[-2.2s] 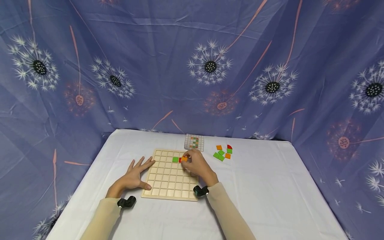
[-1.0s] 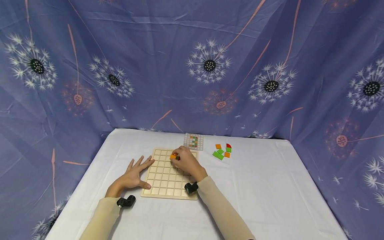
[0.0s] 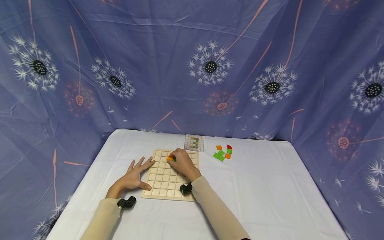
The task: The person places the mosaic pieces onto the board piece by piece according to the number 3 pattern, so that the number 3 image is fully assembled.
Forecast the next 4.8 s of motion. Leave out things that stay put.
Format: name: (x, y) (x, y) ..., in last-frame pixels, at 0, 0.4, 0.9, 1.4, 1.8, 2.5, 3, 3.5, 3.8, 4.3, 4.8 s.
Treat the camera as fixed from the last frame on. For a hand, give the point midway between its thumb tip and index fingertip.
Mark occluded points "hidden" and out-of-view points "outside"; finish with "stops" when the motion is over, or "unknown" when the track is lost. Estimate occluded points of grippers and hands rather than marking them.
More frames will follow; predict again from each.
right hand: (167, 160) (167, 160) (167, 161) (170, 158) (184, 155) (216, 159) (220, 159) (221, 160) stops

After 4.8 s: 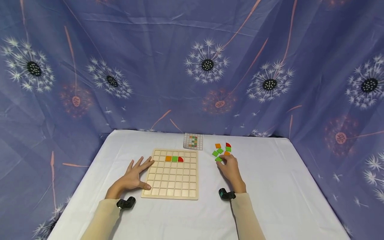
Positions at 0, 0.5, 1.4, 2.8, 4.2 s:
green square tile: (218, 159) (218, 160) (212, 160) (192, 161) (180, 165)
right hand: (219, 161) (218, 161) (212, 162) (191, 164) (179, 166)

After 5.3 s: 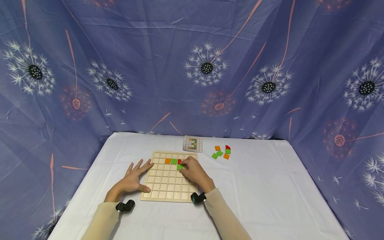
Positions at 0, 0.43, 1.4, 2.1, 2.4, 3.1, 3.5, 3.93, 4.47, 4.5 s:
orange square tile: (226, 157) (226, 157) (226, 157) (226, 156) (226, 157) (225, 157) (224, 158) (222, 160) (215, 164) (214, 165)
right hand: (179, 168) (187, 163) (221, 156) (225, 156) (226, 157) (226, 159) (225, 160) (223, 161) (215, 166) (215, 166)

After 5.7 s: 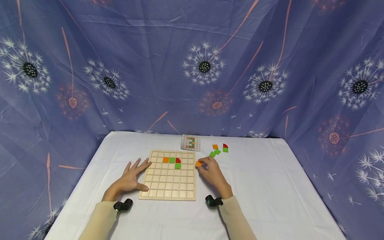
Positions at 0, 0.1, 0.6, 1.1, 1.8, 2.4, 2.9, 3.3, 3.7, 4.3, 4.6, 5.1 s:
orange square tile: (199, 164) (197, 165) (192, 166) (184, 170) (178, 171) stops
right hand: (198, 166) (197, 166) (191, 167) (184, 171) (178, 173) (177, 173) (177, 174) (177, 174) (177, 174) (178, 173) (184, 170) (196, 166)

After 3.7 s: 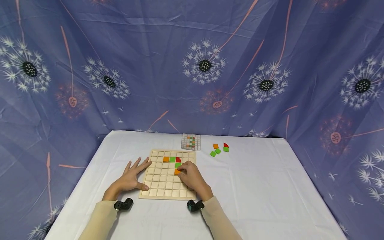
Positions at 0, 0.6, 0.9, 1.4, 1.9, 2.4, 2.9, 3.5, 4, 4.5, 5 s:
green square tile: (213, 154) (213, 154) (213, 154) (213, 154) (213, 154) (213, 154) (211, 154) (211, 154) (211, 154) (208, 155) (205, 157)
right hand: (177, 174) (178, 172) (184, 170) (196, 166) (208, 159) (212, 156) (211, 156) (212, 156) (212, 156) (209, 156) (206, 158)

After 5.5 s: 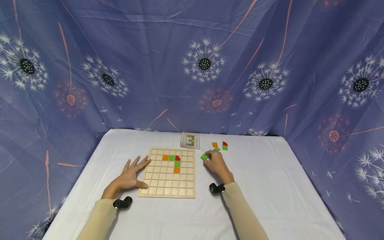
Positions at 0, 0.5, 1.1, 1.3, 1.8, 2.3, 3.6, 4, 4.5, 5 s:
green square tile: (204, 157) (199, 157) (190, 161) (186, 163) (182, 164) (177, 166) (173, 167) (172, 168) stops
right hand: (205, 159) (199, 159) (191, 163) (187, 165) (181, 166) (177, 168) (172, 168) (172, 169) (170, 170) (170, 171)

